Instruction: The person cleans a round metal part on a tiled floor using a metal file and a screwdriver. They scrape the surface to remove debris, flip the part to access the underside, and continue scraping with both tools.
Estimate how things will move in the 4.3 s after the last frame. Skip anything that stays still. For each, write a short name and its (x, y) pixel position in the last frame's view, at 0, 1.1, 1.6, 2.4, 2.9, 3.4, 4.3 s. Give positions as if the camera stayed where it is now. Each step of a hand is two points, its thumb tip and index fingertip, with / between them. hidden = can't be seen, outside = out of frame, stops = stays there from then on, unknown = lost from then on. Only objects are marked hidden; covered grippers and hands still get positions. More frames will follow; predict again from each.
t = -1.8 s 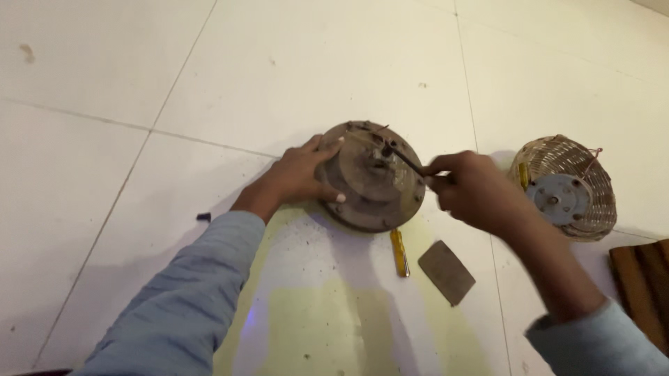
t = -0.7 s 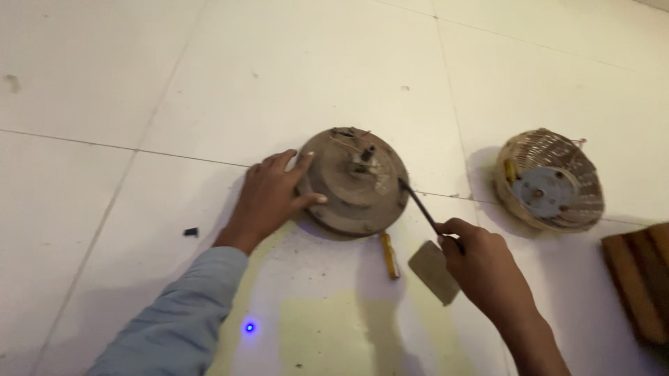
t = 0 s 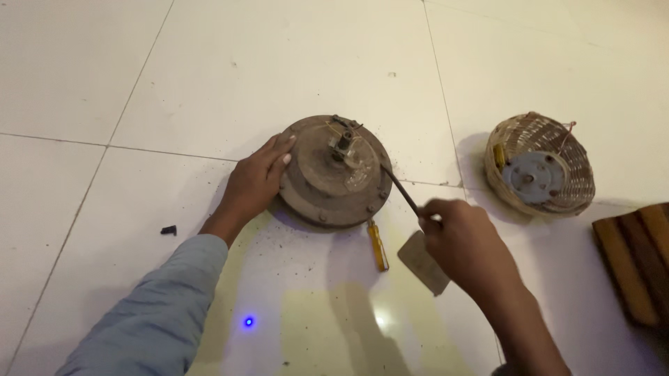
round metal fan motor housing: (334, 171) (333, 171) (334, 172) (321, 166) (310, 180) (341, 178) (330, 158)
dark metal file with loop handle: (412, 204) (425, 222) (421, 233) stops
left hand: (287, 155)/(293, 137) (286, 156)/(275, 163) (286, 157)/(280, 175) (298, 133)/(270, 164) (301, 114)/(278, 127) (349, 117)/(332, 94) (301, 94)/(286, 126)
right hand: (427, 228)/(421, 220) (436, 239)/(436, 231) (388, 188)/(380, 195) (364, 190)/(346, 211) (337, 204)/(314, 226) (380, 181)/(344, 204) (355, 187)/(361, 134)

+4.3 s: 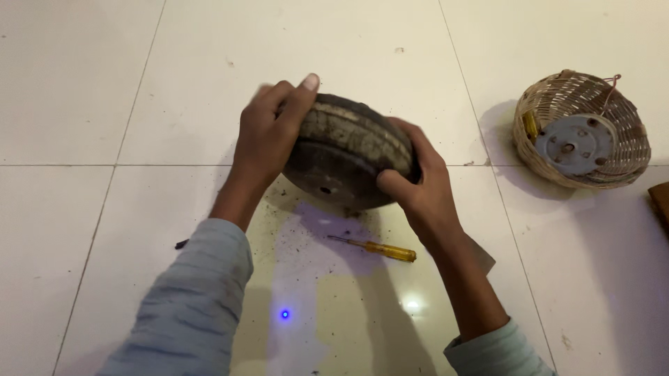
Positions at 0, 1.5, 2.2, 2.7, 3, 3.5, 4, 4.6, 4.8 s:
round metal fan motor housing: (345, 150) (332, 148) (335, 147) (342, 139) (358, 121) (332, 120) (280, 164) (303, 167) (302, 165)
left hand: (307, 85)/(296, 121) (249, 102)/(259, 135) (254, 97)/(266, 131) (261, 86)/(286, 98) (353, 74)/(285, 73) (314, 74)/(262, 82) (220, 118)/(244, 123) (236, 131)/(240, 128) (230, 131)/(231, 134)
right hand: (375, 179)/(376, 121) (357, 160)/(381, 151) (360, 158)/(385, 149) (351, 159)/(399, 142) (359, 136)/(405, 138) (330, 172)/(372, 103) (295, 213)/(279, 165) (312, 213)/(281, 190) (327, 228)/(301, 196)

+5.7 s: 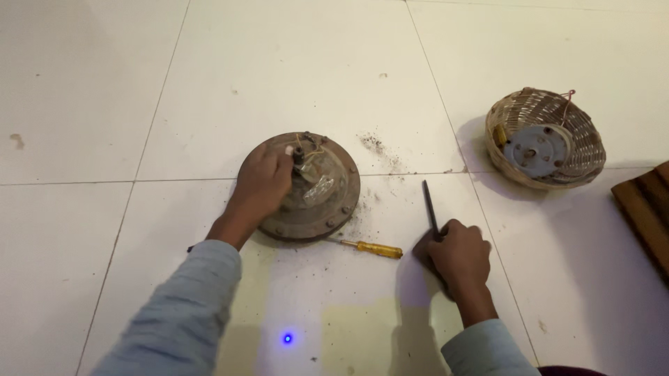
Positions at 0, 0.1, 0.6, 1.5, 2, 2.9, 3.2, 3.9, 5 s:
dark metal file with loop handle: (433, 219) (435, 220) (446, 219) (369, 208) (379, 202) (381, 212) (380, 198) (382, 199) (376, 209)
left hand: (286, 152)/(282, 149) (297, 174)/(279, 155) (321, 210)/(284, 159) (339, 214)/(294, 153) (337, 212)/(296, 156) (336, 210)/(296, 154) stops
right hand: (431, 244)/(444, 236) (439, 244)/(448, 240) (454, 219)/(443, 217) (385, 242)/(389, 223) (389, 224)/(393, 214) (394, 232)/(395, 221) (389, 225)/(392, 210) (387, 217)/(390, 208) (384, 233)/(388, 220)

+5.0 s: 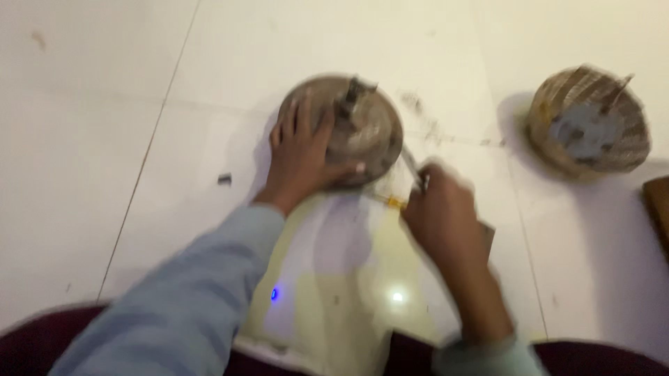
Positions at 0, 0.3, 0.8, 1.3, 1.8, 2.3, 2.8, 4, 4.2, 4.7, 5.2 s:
dark metal file with loop handle: (414, 170) (411, 166) (412, 176) (411, 165) (448, 168) (437, 160) stops
yellow-handled screwdriver: (392, 202) (392, 202) (392, 202) (392, 202) (392, 202) (393, 203) (427, 195) (404, 190) stops
left hand: (361, 170)/(331, 107) (363, 167)/(333, 104) (361, 174)/(331, 111) (361, 172)/(331, 108) (362, 173)/(331, 109) (361, 175)/(330, 109) (359, 174)/(327, 111) (357, 196)/(328, 113) stops
right hand: (420, 195)/(424, 183) (421, 192)/(424, 186) (417, 205)/(423, 197) (421, 196)/(424, 187) (451, 197)/(457, 183) (409, 226)/(410, 218) (423, 212)/(425, 216) (397, 208)/(399, 199) stops

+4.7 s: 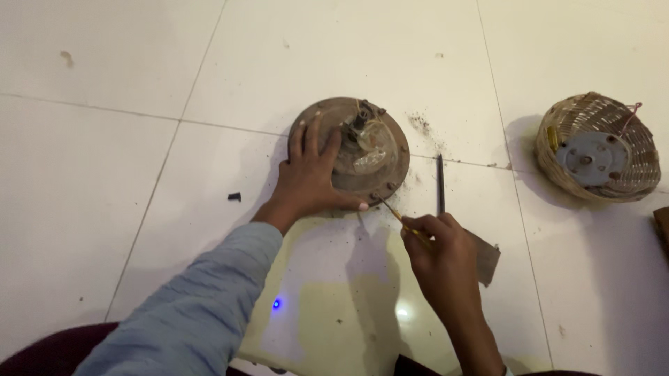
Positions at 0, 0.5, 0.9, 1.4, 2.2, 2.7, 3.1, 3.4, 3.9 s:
yellow-handled screwdriver: (408, 225) (403, 224) (407, 217) (407, 222) (401, 229) (403, 227) (399, 231) (393, 228) (419, 232)
right hand: (401, 231)/(404, 221) (401, 232)/(405, 223) (401, 225)/(406, 220) (406, 228)/(409, 222) (400, 233)/(403, 231) (396, 238)/(401, 238) (397, 238)/(402, 239) (394, 237)/(397, 234) (416, 239)/(422, 235)

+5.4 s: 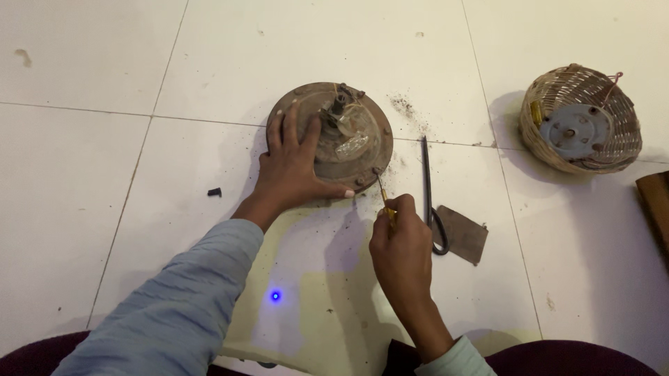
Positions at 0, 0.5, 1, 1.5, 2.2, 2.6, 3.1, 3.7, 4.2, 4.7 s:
yellow-handled screwdriver: (388, 206) (388, 201) (393, 207) (390, 204) (393, 201) (389, 205) (391, 205) (384, 197) (361, 200) (390, 206)
left hand: (350, 201)/(315, 120) (349, 201)/(313, 117) (350, 201)/(314, 117) (351, 202)/(316, 120) (349, 200)/(317, 116) (346, 201)/(318, 116) (342, 201)/(319, 117) (329, 201)/(321, 125) (335, 202)/(301, 114) (339, 196)/(308, 115)
right hand: (382, 212)/(389, 208) (384, 211)/(390, 209) (389, 212)/(397, 206) (380, 205)/(386, 199) (385, 209)/(390, 202) (381, 213)/(382, 206) (390, 202)/(389, 209) (387, 207)/(389, 203) (368, 209)/(371, 209) (381, 205)/(380, 203)

